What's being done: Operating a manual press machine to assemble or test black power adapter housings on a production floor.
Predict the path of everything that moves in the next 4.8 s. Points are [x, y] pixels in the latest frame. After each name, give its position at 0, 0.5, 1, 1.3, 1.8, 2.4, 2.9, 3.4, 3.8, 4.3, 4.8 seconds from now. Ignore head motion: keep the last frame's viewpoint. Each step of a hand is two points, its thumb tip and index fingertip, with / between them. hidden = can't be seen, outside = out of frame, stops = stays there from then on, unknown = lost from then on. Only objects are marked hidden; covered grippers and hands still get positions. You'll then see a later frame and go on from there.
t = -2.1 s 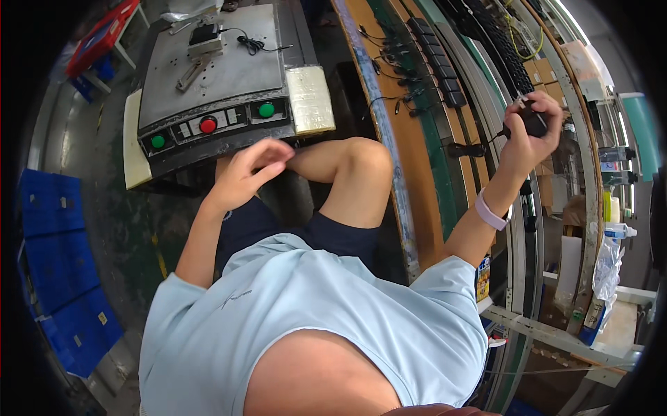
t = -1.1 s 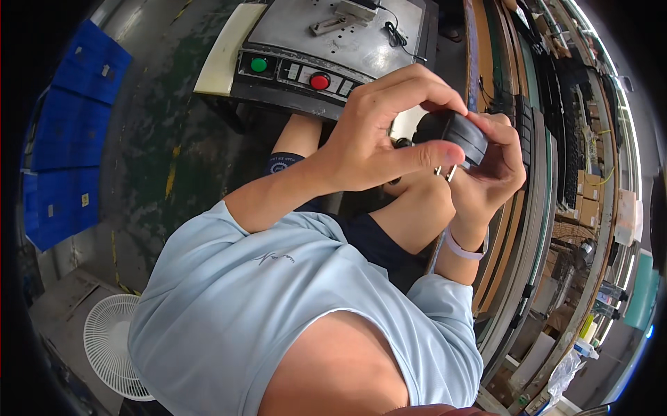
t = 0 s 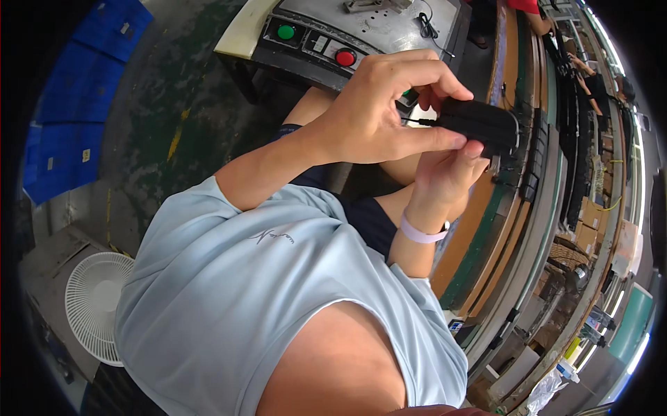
black power adapter with cable: [478, 127] [431, 129] [403, 132] [395, 137] [438, 156] [430, 156] [433, 154] [423, 151] [423, 149] [408, 164] [408, 175]
left hand: [450, 142]/[463, 110] [459, 71]/[445, 127] [443, 69]/[414, 122] [430, 83]/[400, 132] [467, 171]/[466, 139] [416, 178]/[463, 148] [411, 192]/[438, 178] [397, 190]/[420, 184] [405, 195]/[449, 126] [434, 213]/[467, 151] [454, 84]/[435, 158]
right hand: [480, 148]/[468, 105] [451, 115]/[413, 97] [417, 109]/[381, 103] [411, 107]/[371, 118] [453, 144]/[411, 126] [447, 158]/[423, 143] [448, 161]/[424, 151] [440, 159]/[415, 153] [434, 159]/[407, 140] [416, 179]/[399, 142] [416, 195]/[381, 146]

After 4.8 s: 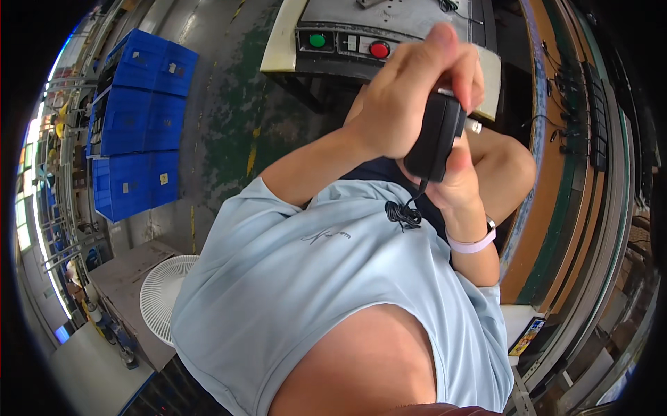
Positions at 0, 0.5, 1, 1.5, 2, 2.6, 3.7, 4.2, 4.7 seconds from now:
black power adapter with cable: [436, 135] [442, 111] [434, 126] [502, 48] outside outside stops
black power adapter with cable: hidden hidden hidden outside outside [311, 58] hidden hidden hidden
black power adapter with cable: hidden hidden hidden hidden hidden hidden hidden [632, 187] [523, 82]
left hand: [436, 28]/[461, 113] [407, 38]/[437, 79] [441, 88]/[426, 104] outside outside [323, 62]/[314, 48] [388, 114]/[398, 105] [384, 124]/[392, 115] [475, 68]/[485, 55]
right hand: [451, 156]/[412, 117] [424, 132]/[445, 101] [419, 130]/[429, 94] [494, 66]/[489, 55] outside [431, 32]/outside [601, 176]/[608, 192] [624, 178]/[633, 179] [523, 101]/[524, 68]

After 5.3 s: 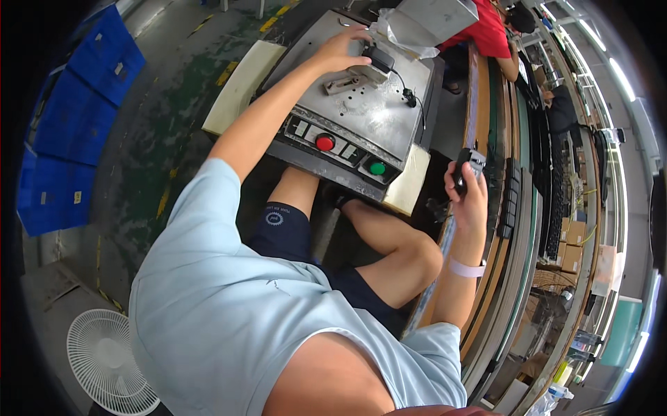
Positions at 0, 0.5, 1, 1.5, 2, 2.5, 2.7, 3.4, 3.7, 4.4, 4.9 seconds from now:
black power adapter with cable: [379, 58] [321, 76] [266, 121] [440, 159] hidden hidden hidden hidden hidden hidden hidden
black power adapter with cable: [468, 170] [421, 78] [379, 60] [379, 60] [379, 60] [379, 60] [381, 58] [274, 136] [269, 118] [538, 278] hidden
black power adapter with cable: [510, 237] [510, 237] [510, 237] [510, 237] [510, 237] [562, 243] [575, 227] [379, 57] [387, 61] stops
left hand: [365, 60]/[367, 40] [310, 71]/[325, 50] [278, 128]/[273, 109] [374, 150]/[385, 126] [312, 193]/[317, 188] [327, 74]/[326, 62] [364, 62]/[368, 38] [279, 138]/[280, 121] [274, 129]/[269, 111] [305, 181]/[309, 181] [313, 209]/[318, 203]
right hand: [465, 167]/[457, 163] [414, 82]/[422, 70] [387, 154]/[384, 102] [437, 179]/[438, 168] [517, 277]/[517, 284] [551, 234]/[573, 232] [560, 220]/[576, 212] [374, 77]/[379, 46] [384, 171]/[386, 123] [532, 268]/[538, 270] [490, 210]/[501, 216]

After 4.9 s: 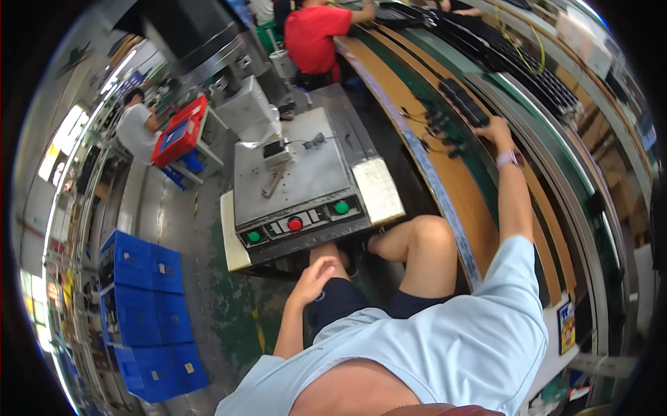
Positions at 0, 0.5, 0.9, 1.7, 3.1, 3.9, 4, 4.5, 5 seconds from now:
black power adapter with cable: [274, 150] [274, 150] [274, 150] [274, 150] [261, 227] hidden hidden hidden hidden
black power adapter with cable: [480, 122] [489, 72] [278, 198] [360, 138] [272, 145] stops
black power adapter with cable: hidden hidden hidden hidden hidden [443, 82] [446, 83] [468, 113] [499, 134]
left hand: [331, 272]/[334, 264] [328, 257]/[333, 249] [324, 198]/[318, 160] [287, 179]/[284, 172] [276, 224]/[268, 210] [324, 282]/[323, 277] [330, 284]/[328, 278] [340, 290]/[339, 284] [344, 286]/[346, 277]
right hand: [475, 133]/[491, 125] [465, 81]/[473, 59] [330, 174]/[326, 109] [388, 119]/[368, 111] [333, 220]/[305, 181] [511, 101]/[517, 94] [447, 83]/[451, 67] [467, 122]/[470, 107] [492, 143]/[511, 131]

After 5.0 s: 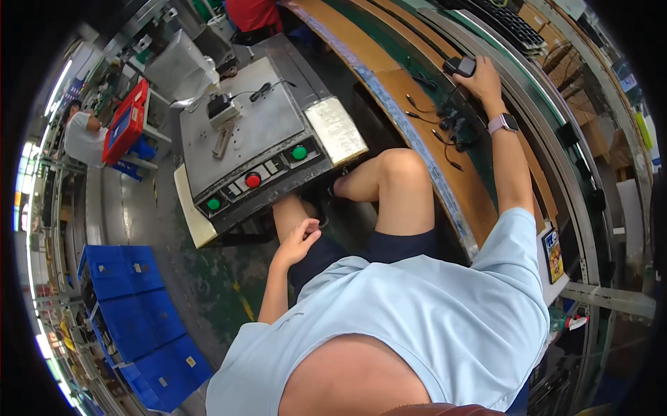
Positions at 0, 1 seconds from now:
black power adapter with cable: [461, 67] [319, 163]
left hand: [316, 238]/[316, 228] [349, 179]/[321, 140]
right hand: [454, 76]/[473, 64] [334, 186]/[333, 131]

